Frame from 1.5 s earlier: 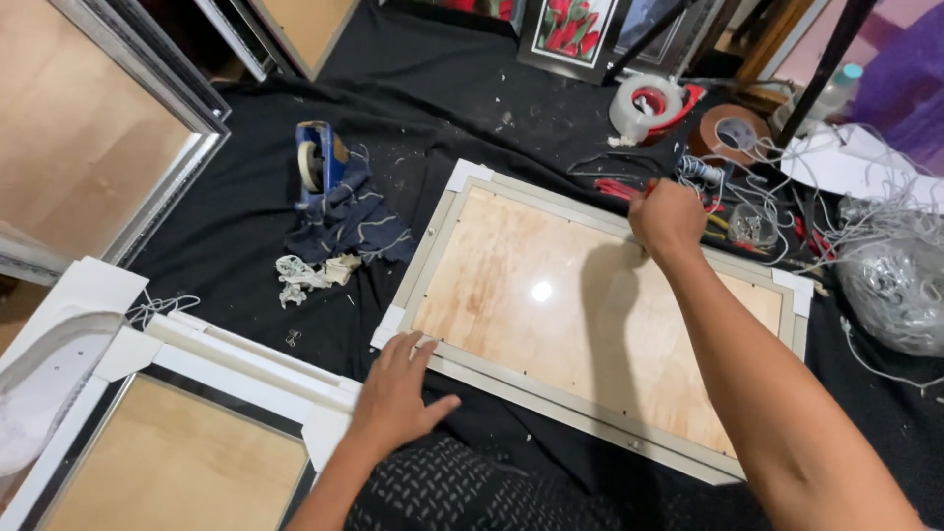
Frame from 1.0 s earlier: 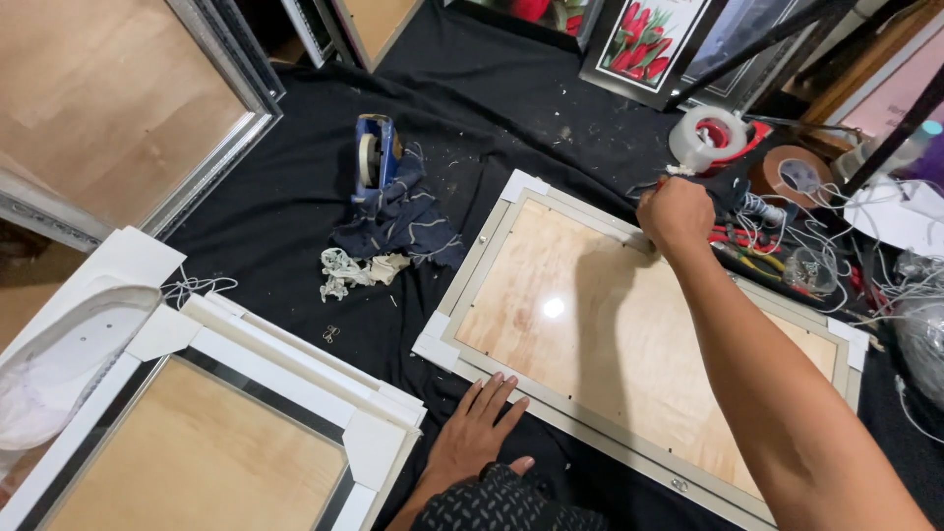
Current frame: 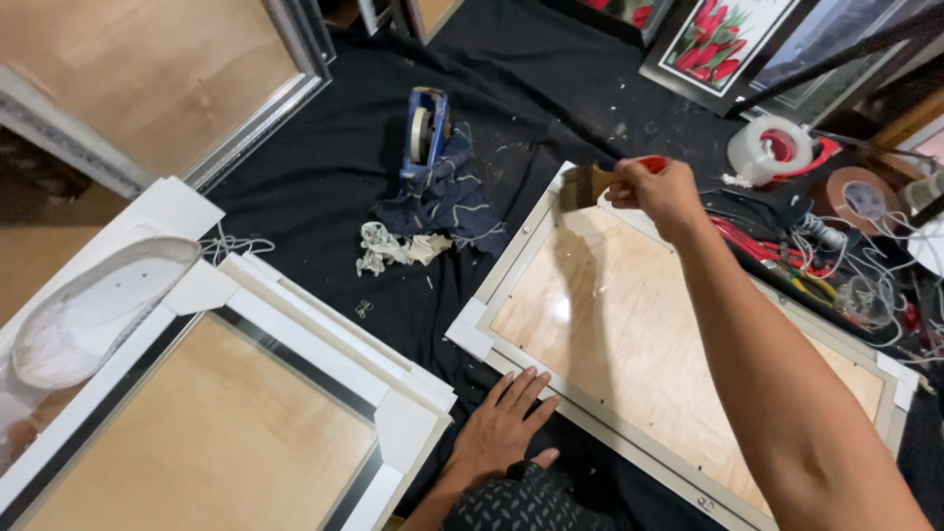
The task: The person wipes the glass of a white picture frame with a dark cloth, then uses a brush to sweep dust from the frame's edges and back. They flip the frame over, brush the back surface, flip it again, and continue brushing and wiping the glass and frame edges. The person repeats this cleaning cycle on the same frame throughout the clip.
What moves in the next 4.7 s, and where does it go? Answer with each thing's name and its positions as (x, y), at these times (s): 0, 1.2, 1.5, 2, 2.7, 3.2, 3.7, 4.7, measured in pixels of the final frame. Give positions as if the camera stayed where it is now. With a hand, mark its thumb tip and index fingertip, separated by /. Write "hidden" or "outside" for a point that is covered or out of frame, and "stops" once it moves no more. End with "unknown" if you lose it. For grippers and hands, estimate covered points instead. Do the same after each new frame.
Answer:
paintbrush with red-tipped wooden handle: (608, 178) (560, 211) (558, 251) (777, 486) (594, 391) (555, 287) (491, 325) (602, 152)
left hand: (555, 449)/(555, 393) (559, 446)/(557, 394) (560, 445)/(553, 386) (546, 422)/(523, 364) (536, 409)/(511, 375) (540, 416)/(525, 376) (537, 419)/(527, 372) (543, 425)/(534, 366)
right hand: (619, 164)/(617, 172) (579, 178)/(574, 186) (573, 242)/(566, 244) (784, 483)/(779, 482) (601, 381)/(603, 388) (546, 290)/(543, 293) (503, 305)/(497, 309) (597, 142)/(603, 150)

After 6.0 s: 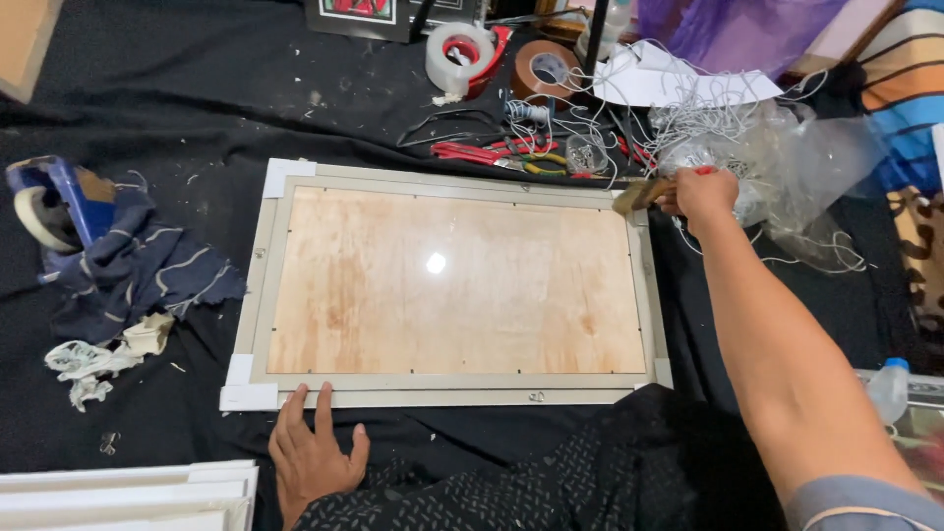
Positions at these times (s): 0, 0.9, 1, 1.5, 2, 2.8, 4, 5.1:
paintbrush with red-tipped wooden handle: (659, 189) (634, 372) (661, 366) (564, 372) (383, 368) (260, 348) (427, 175) (632, 353)
left hand: (359, 420)/(328, 382) (364, 423)/(334, 383) (363, 426)/(327, 389) (358, 427)/(285, 405) (371, 424)/(304, 402) (373, 425)/(326, 418) (368, 426)/(319, 417) (357, 421)/(307, 418)
right hand: (683, 176)/(681, 176) (637, 365)/(632, 371) (648, 360)/(648, 366) (549, 370)/(563, 378) (356, 374)/(377, 372) (257, 331)/(265, 334) (443, 162)/(440, 175) (629, 343)/(636, 351)

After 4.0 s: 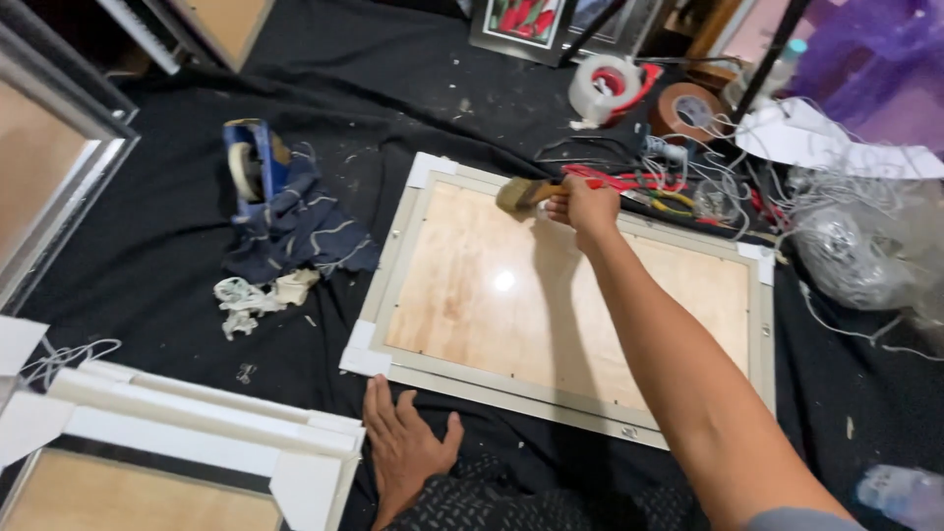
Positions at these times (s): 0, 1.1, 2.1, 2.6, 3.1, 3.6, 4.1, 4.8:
paintbrush with red-tipped wooden handle: (549, 190) (740, 430) (739, 384) (435, 318) (452, 266) (725, 297) (497, 220) (420, 175)
right hand: (567, 181)/(560, 193) (726, 396)/(731, 405) (769, 355)/(760, 366) (493, 280)/(490, 283) (475, 249)/(477, 253) (736, 283)/(731, 287) (532, 194)/(533, 211) (440, 172)/(436, 182)

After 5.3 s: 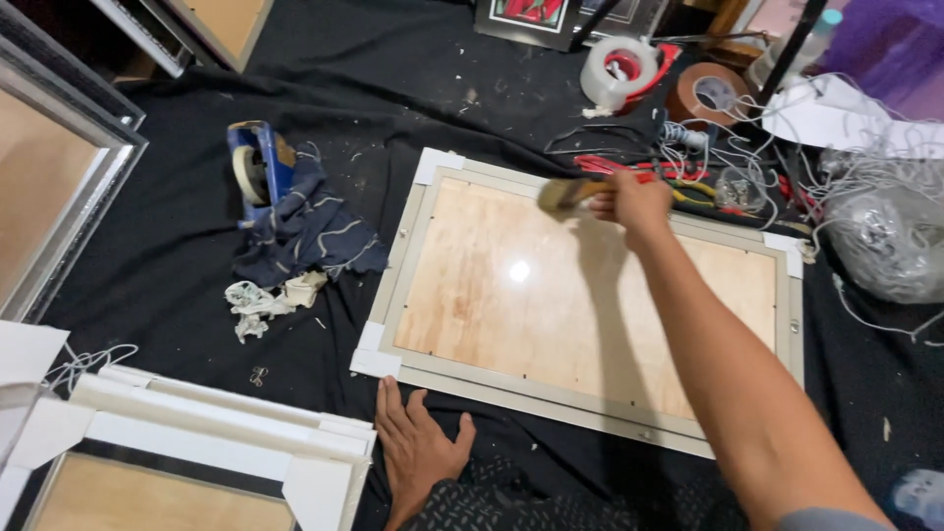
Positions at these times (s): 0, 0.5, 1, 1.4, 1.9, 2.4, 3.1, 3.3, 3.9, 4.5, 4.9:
white picture frame with plywood backing: (584, 296) (584, 296) (584, 296) (616, 309) (592, 312) (615, 317) (782, 345) (721, 343) (658, 321) (618, 306) (627, 309)
paintbrush with red-tipped wooden handle: (593, 189) (919, 352) (938, 426) outside stops
left hand: (467, 415)/(421, 393) (460, 404)/(406, 380) (416, 314)/(364, 295) (419, 272)/(387, 263) (398, 283)/(359, 279) (432, 257)/(382, 288) (288, 248)/(368, 184) (326, 287)/(373, 237) (331, 279)/(354, 286) (300, 258)/(310, 263) (265, 278)/(325, 283)
right hand: (608, 180)/(599, 190) (851, 328)/(848, 322) (799, 398)/(807, 386) (777, 349)/(779, 348) (769, 350)/(784, 353) (805, 336)/(806, 353) outside outside (934, 401)/(891, 341) (876, 377)/(839, 332) (842, 370)/(812, 324)

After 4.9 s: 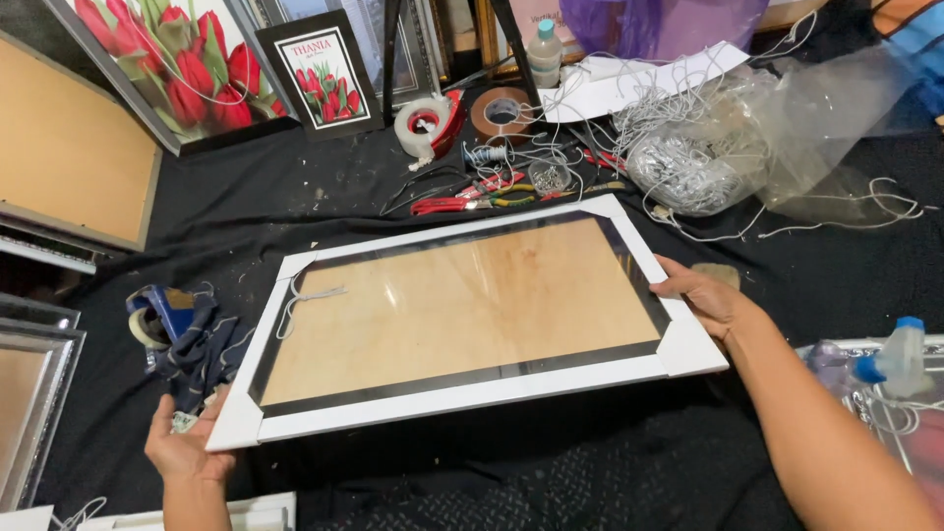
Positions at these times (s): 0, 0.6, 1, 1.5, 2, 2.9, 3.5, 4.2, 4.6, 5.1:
paintbrush with red-tipped wooden handle: (717, 280) (717, 280) (713, 305) (718, 275) (618, 372) (414, 391) (543, 381) (538, 338) (447, 337) (430, 305)
left hand: (163, 396)/(230, 380) (298, 374)/(273, 397) (343, 349)/(305, 346) (621, 498)/(609, 450) (603, 459)/(564, 408) (429, 385)/(427, 376) (555, 372)/(557, 354) (531, 338)/(525, 314) (462, 336)/(466, 328) (435, 322)/(425, 304)
right hand: (651, 291)/(632, 259) (633, 292)/(647, 274) (712, 312)/(727, 305) (721, 282)/(722, 272) (614, 349)/(610, 345) (626, 282)/(628, 291) (613, 287)/(618, 301) (627, 277)/(626, 280) (647, 263)/(642, 263) (615, 278)/(634, 276)

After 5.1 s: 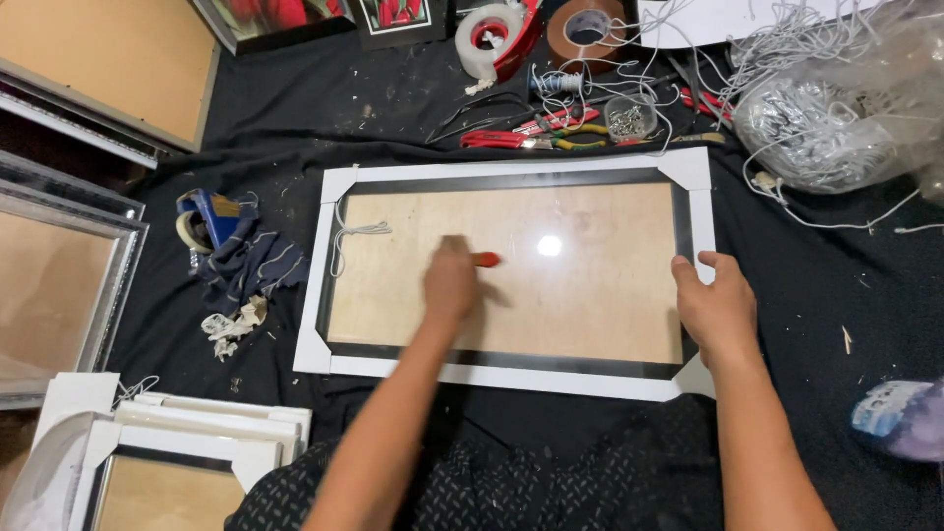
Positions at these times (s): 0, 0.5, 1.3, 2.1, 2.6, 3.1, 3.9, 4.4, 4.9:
paintbrush with red-tipped wooden handle: (466, 255) (447, 249) (648, 242) (598, 404) (684, 433) (665, 391) (674, 371) (645, 277) (370, 230)
left hand: (471, 272)/(463, 251) (466, 250)/(462, 259) (664, 252)/(654, 236) (621, 421)/(600, 409) (645, 514)/(574, 438) outside (601, 477)/(551, 478) (566, 430)/(535, 390) (625, 430)/(607, 399)
right hand: (684, 258)/(710, 257) (712, 254)/(723, 251) (715, 295)/(741, 263) (608, 422)/(593, 366) (659, 418)/(680, 396) (652, 398)/(661, 359) (660, 365)/(668, 332) (627, 283)/(649, 249) (348, 237)/(354, 220)

